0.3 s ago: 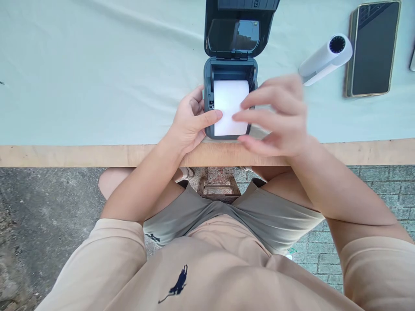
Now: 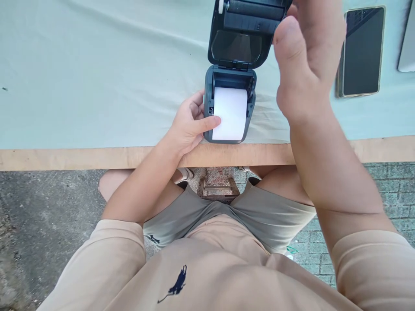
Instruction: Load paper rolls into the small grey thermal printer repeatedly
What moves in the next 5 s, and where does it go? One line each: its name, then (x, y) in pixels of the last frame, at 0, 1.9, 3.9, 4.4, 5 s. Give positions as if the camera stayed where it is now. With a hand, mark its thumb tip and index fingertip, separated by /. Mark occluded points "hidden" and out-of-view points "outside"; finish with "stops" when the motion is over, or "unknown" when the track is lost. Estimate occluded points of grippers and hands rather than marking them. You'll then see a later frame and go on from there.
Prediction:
white paper roll with narrow core: (230, 105) (229, 122) (228, 102) stops
left hand: (224, 118)/(218, 95) (198, 84)/(213, 94) (197, 90)/(212, 100) (200, 93)/(211, 102) (197, 90)/(210, 98)
right hand: (280, 18)/outside (243, 104)/(236, 59) outside/(253, 70) outside/(278, 49) (289, 10)/(272, 59)

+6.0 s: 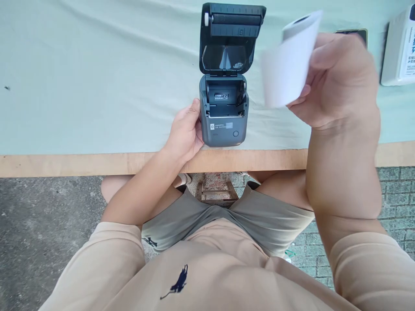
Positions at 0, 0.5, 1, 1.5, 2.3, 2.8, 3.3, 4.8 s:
white paper roll with narrow core: (292, 62) (289, 57) (274, 70) (270, 73) stops
white paper roll with wide black core: (318, 70) (318, 70) (318, 70) (314, 71) (309, 72) hidden hidden (232, 100)
right hand: (290, 72)/(307, 68) (268, 66)/(277, 52) (263, 86)/(269, 62) (269, 91)/(293, 27) (300, 91)/(307, 55) unknown

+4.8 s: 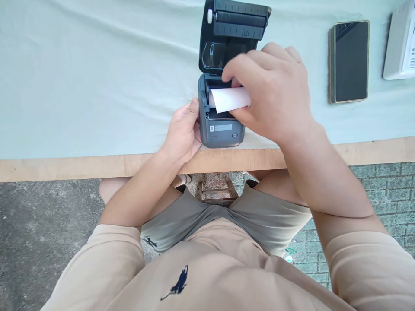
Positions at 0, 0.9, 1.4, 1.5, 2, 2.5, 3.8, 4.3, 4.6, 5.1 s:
white paper roll with wide black core: (230, 99) (226, 109) (224, 112) (224, 112) (223, 111) (224, 113) (225, 137) stops
left hand: (193, 97)/(210, 105) (192, 95)/(210, 105) (194, 96)/(210, 105) (195, 95)/(210, 105) (193, 94)/(208, 104) (224, 118)/(215, 105) (214, 107)/(217, 105) (215, 106)/(216, 108) (218, 107)/(218, 107) (226, 125)/(216, 107)
right hand: (239, 94)/(225, 88) (236, 107)/(235, 120) (226, 130)/(235, 135) (222, 137)/(234, 135) (224, 132)/(234, 138) (234, 121)/(240, 125) (232, 114)/(232, 72) (229, 120)/(228, 76) (224, 132)/(227, 73) (220, 141)/(229, 63)

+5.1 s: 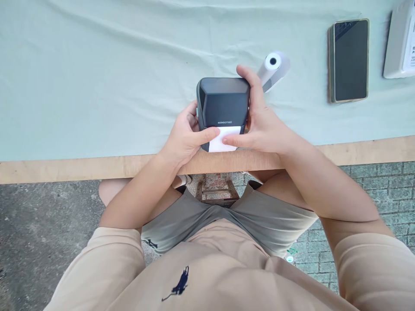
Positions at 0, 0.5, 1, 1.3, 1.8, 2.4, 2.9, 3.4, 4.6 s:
white paper roll with wide black core: (224, 139) (223, 137) (225, 135) (225, 135) (225, 135) (220, 137) (227, 115) (226, 110) hidden
left hand: (225, 126)/(215, 108) (217, 115)/(214, 109) (195, 95)/(212, 104) (195, 95)/(212, 104) (194, 95)/(210, 104) (195, 95)/(209, 105) (199, 99)/(210, 110) (196, 102)/(209, 108) (194, 98)/(209, 103)
right hand: (220, 142)/(228, 63) (222, 131)/(225, 65) (232, 115)/(222, 66) (232, 116)/(224, 65) (226, 121)/(224, 67) (225, 133)/(219, 75) (260, 28)/(244, 54) unknown

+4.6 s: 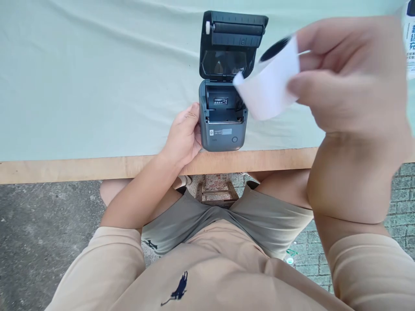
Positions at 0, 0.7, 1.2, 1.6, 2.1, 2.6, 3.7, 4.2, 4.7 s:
white paper roll with narrow core: (267, 74) (267, 74) (267, 74) (267, 74) (267, 74) (269, 72) (238, 101) (231, 107) (227, 108)
white paper roll with wide black core: (271, 79) (339, 48) (315, 60) (314, 65) stops
left hand: (196, 100)/(211, 105) (195, 100)/(212, 105) (196, 99)/(212, 106) (196, 99)/(212, 105) (196, 99)/(212, 105) (196, 99)/(211, 105) (198, 94)/(211, 105) (209, 98)/(214, 106) (208, 98)/(213, 107)
right hand: (254, 98)/(244, 77) (317, 59)/(327, 44) (301, 79)/(318, 50) (295, 85)/(327, 26) (264, 85)/(258, 50) (263, 88)/(268, 66) (229, 105)/(221, 94) (229, 100)/(223, 100) (229, 102)/(230, 111)

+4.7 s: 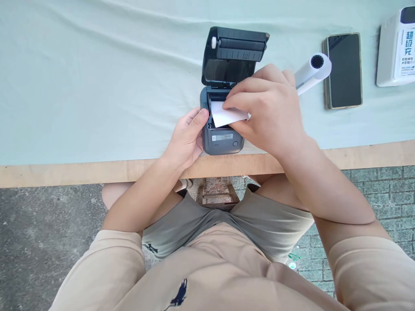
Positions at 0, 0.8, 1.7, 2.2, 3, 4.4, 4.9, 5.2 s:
white paper roll with narrow core: (227, 113) (223, 119) (228, 128) (227, 140) stops
left hand: (208, 104)/(213, 112) (203, 104)/(214, 109) (224, 130)/(217, 115) (215, 118)/(216, 112) (196, 103)/(213, 109) (202, 101)/(212, 113) (201, 101)/(211, 113) (204, 105)/(213, 112)
right hand: (229, 107)/(229, 116) (224, 140)/(225, 140) (247, 103)/(239, 96) (231, 121)/(230, 84) (230, 120)/(228, 85) (226, 139)/(221, 90) (226, 137)/(219, 93) (231, 128)/(222, 95)

